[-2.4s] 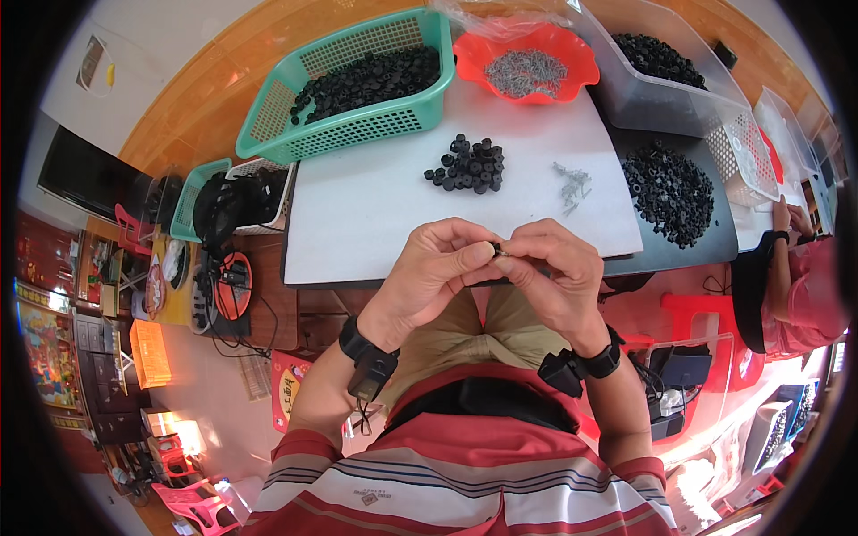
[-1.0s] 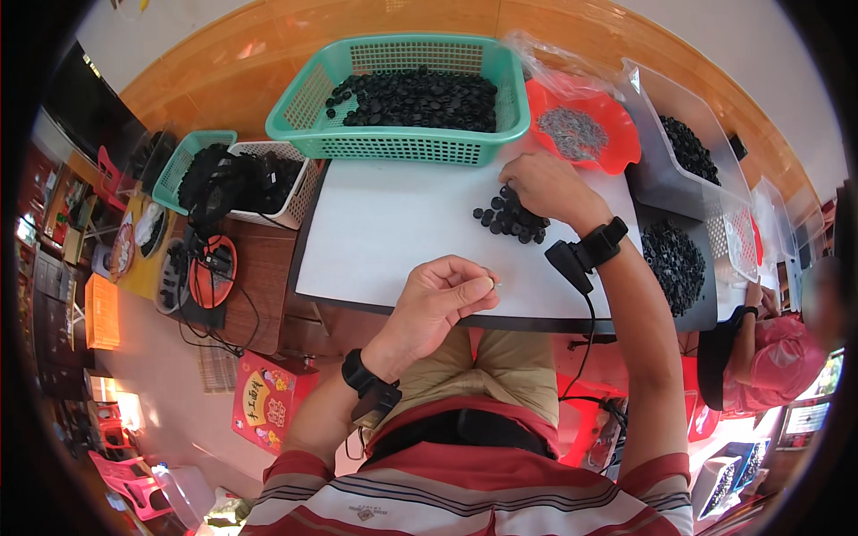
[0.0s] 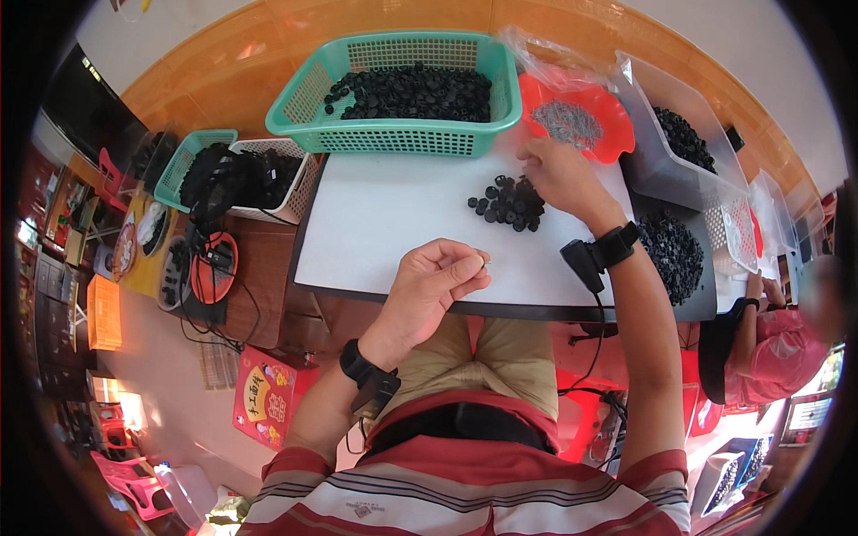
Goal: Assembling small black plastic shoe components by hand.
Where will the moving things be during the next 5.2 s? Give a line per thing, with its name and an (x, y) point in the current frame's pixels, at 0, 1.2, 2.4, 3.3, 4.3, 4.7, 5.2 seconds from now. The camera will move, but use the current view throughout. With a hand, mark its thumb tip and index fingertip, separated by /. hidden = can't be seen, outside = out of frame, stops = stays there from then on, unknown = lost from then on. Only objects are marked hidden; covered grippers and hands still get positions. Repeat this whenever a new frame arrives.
black plastic cap with metal pin: (484, 263) (478, 258) (508, 271) (520, 273) (537, 279) (548, 275) (552, 272)
left hand: (469, 260)/(472, 257) (464, 258)/(468, 251) (495, 265)/(507, 252) (506, 262)/(512, 259) (515, 267)/(517, 266) (495, 255)/(490, 238) (497, 257)/(496, 243)
right hand: (534, 167)/(528, 159) (531, 208)/(523, 202) (511, 283)/(513, 264) (520, 282)/(528, 267) (528, 286)/(545, 269) (542, 282)/(554, 268) (547, 280)/(553, 269)

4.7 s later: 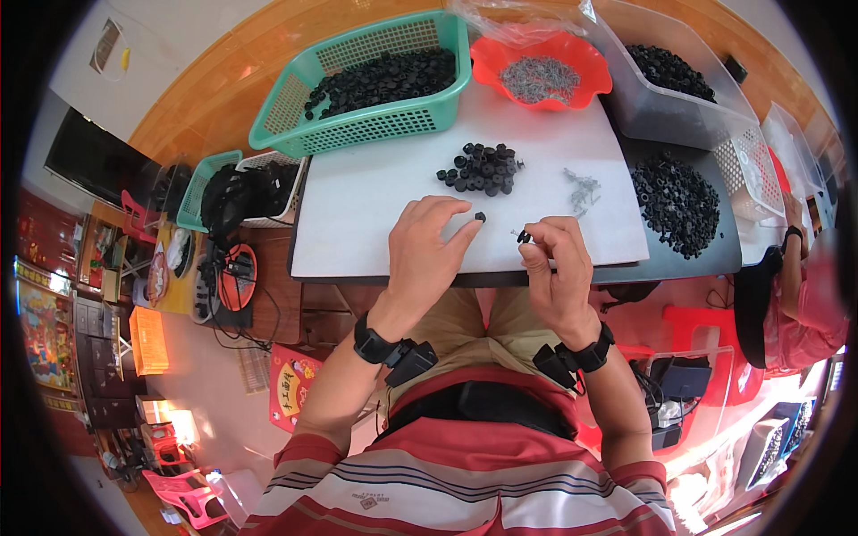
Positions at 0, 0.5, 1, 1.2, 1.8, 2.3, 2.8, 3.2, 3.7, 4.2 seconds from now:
black plastic cap with metal pin: (524, 237) (530, 234) (531, 234) (530, 235) (532, 237) (540, 223) (538, 207) (534, 209) (527, 234) (517, 240)
round black plastic cap: hidden hidden hidden hidden (469, 150) (490, 194) (524, 223) (520, 231) (502, 229) (503, 233)
left hand: (471, 224)/(463, 207) (477, 226)/(473, 211) (465, 157)/(460, 144) (463, 153)/(455, 145) (466, 157)/(464, 149) (482, 193)/(479, 184) (510, 226)/(515, 219) (508, 234)/(509, 220) (481, 226)/(492, 216) (483, 230)/(494, 220)
right hand: (519, 245)/(529, 228) (525, 242)/(531, 229) (529, 241)/(533, 232) (528, 243)/(533, 233) (529, 244)/(535, 232) (538, 232)/(542, 219) (528, 214)/(543, 198) (525, 218)/(539, 201) (521, 241)/(532, 224) (513, 248)/(520, 227)

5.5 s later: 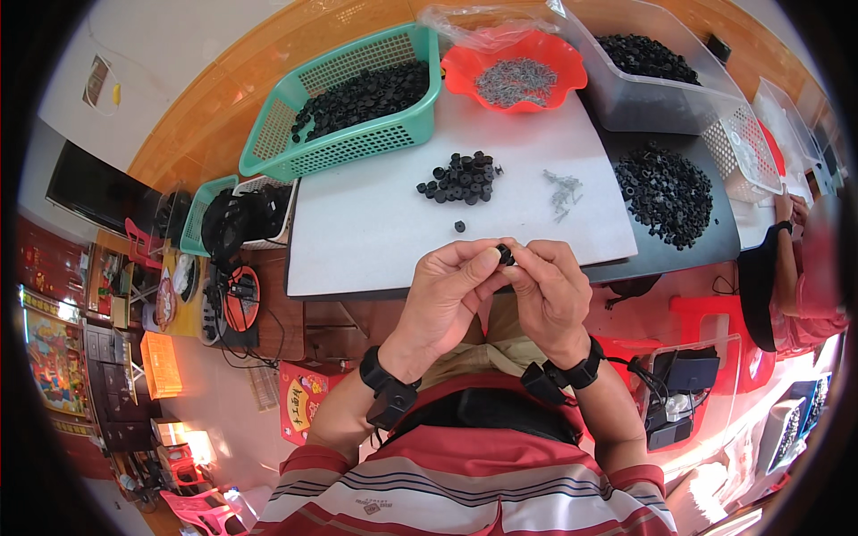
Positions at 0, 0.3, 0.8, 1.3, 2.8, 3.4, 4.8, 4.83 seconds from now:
left hand: (484, 255)/(499, 242) (490, 257)/(502, 246) (493, 259)/(504, 253) (497, 264)/(505, 258) (381, 96)/(373, 92) (446, 219)/(440, 204) (489, 253)/(493, 243) (490, 254)/(494, 244)
right hand: (503, 267)/(512, 243) (508, 264)/(514, 246) (508, 269)/(517, 250) (507, 270)/(515, 258) (507, 284)/(511, 266) (521, 262)/(523, 252) (592, 205)/(586, 192) (591, 205)/(584, 191)

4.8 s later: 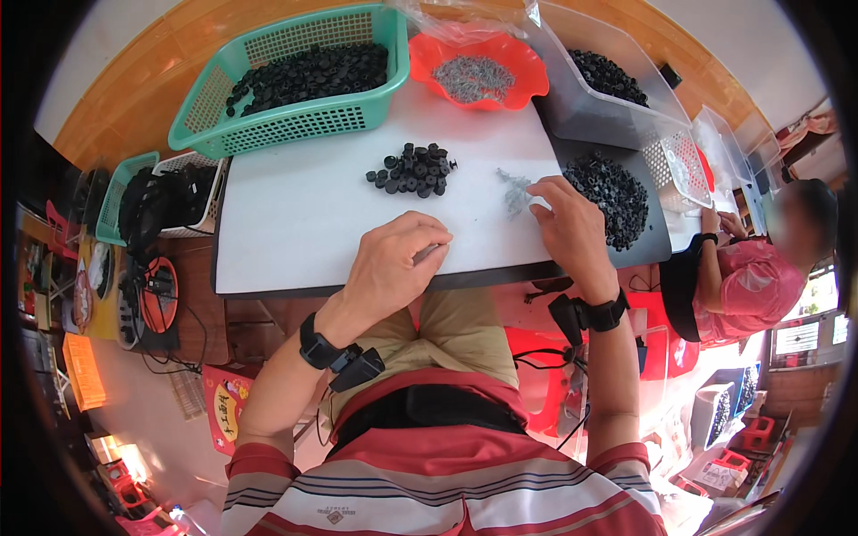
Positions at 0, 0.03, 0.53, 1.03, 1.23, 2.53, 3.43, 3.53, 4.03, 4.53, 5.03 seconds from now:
round black plastic cap: hidden hidden hidden (454, 243) (462, 250) (465, 262) (474, 253) (472, 251) (473, 247) (481, 246) (485, 248)
small metal pin: hidden hidden hidden (494, 239) (472, 245) hidden hidden hidden (471, 234) (472, 236) (473, 241)
left hand: (442, 248)/(446, 238) (442, 249)/(447, 238) (446, 249)/(451, 238) (454, 254)/(449, 223) (461, 260)/(453, 224) (464, 272)/(462, 233) (466, 253)/(467, 230) (464, 252)/(468, 232) (455, 248)/(461, 230) (460, 245)/(465, 230) (390, 196)/(390, 182)
right hand: (541, 206)/(536, 193) (540, 206)/(535, 192) (539, 206)/(529, 190) (504, 249)/(499, 236) (481, 254)/(478, 244) (487, 268)/(471, 253) (468, 266)/(469, 240) (467, 263)/(471, 238) (466, 257)/(472, 235) (471, 253)/(483, 231) (475, 256)/(487, 236)

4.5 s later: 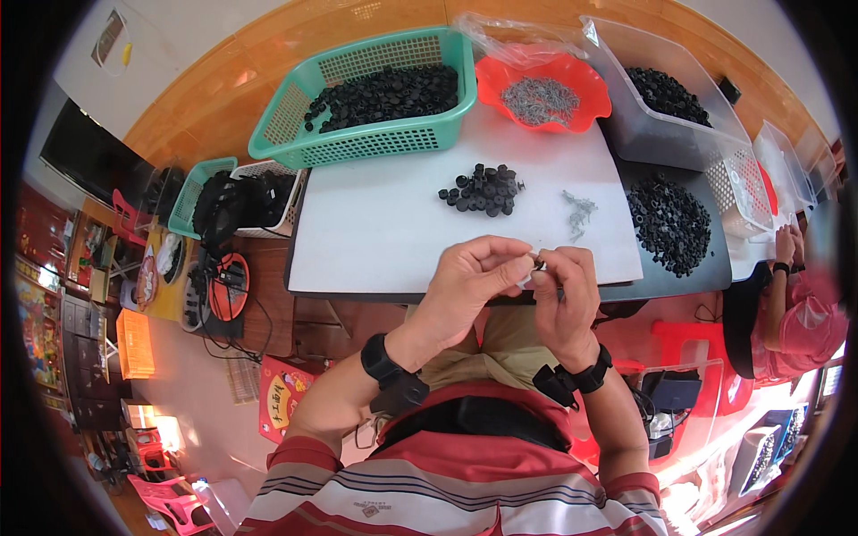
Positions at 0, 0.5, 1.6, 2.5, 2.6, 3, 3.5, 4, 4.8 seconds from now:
round black plastic cap: (540, 265) (544, 267) (541, 262) (525, 262) (521, 261) (511, 261) (508, 259) (511, 263) (522, 269)
small metal pin: (534, 256) (535, 260) (532, 258) (515, 257) (512, 257) hidden hidden hidden hidden
round black plastic cap: hidden hidden (483, 238) (491, 246) (492, 247) (496, 252) (495, 254) (504, 258) (517, 264)
left hand: (521, 263)/(528, 249) (460, 214)/(460, 201) (482, 251)/(485, 233) (473, 246)/(486, 229) (474, 246)/(487, 229) (475, 250)/(489, 234) (475, 251)/(488, 237) (486, 258)/(497, 244) (500, 267)/(514, 254)
right hand: (532, 272)/(544, 252) (536, 275)/(548, 256) (533, 273)/(543, 253) (522, 272)/(531, 250) (519, 272)/(528, 250) (511, 273)/(515, 247) (510, 271)/(517, 249) (509, 275)/(517, 256) (521, 280)/(533, 260)

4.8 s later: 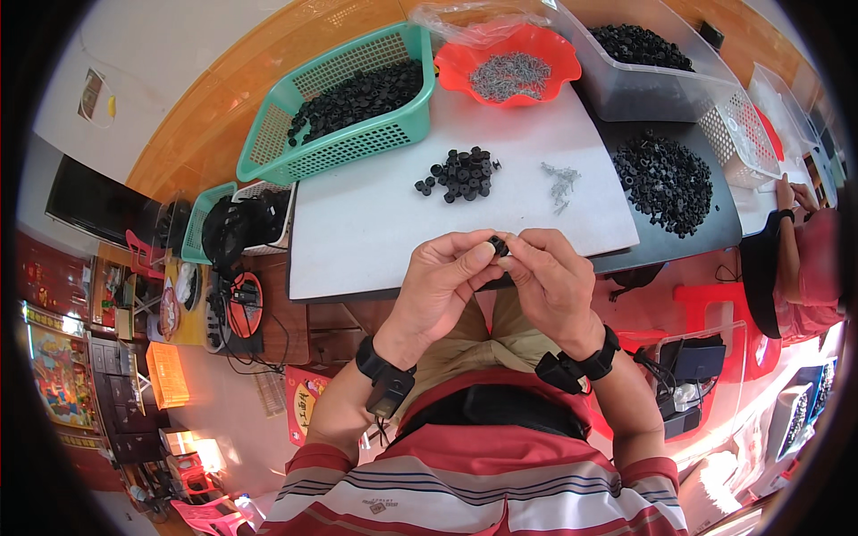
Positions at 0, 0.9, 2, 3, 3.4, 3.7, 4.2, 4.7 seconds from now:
round black plastic cap: (501, 249) (507, 253) (416, 171) hidden hidden hidden hidden hidden
round black plastic cap: (496, 245) (503, 250) (413, 169) hidden hidden hidden hidden hidden
small black plastic clip: (496, 165) (496, 165) (496, 165) (496, 165) (496, 165) (496, 165) (508, 173) (497, 279)
left hand: (479, 250)/(492, 235) (490, 257)/(500, 241) (409, 177)/(404, 163) outside (497, 498)/(514, 495) (488, 319)/(496, 292) (477, 281)/(481, 258) (496, 283)/(499, 264)
right hand: (504, 261)/(509, 239) (512, 263)/(514, 243) (542, 271)/(546, 259) (542, 271)/(542, 260) (533, 246)/(533, 235) (519, 169)/(510, 142) (520, 184)/(510, 154) (508, 292)/(492, 266)

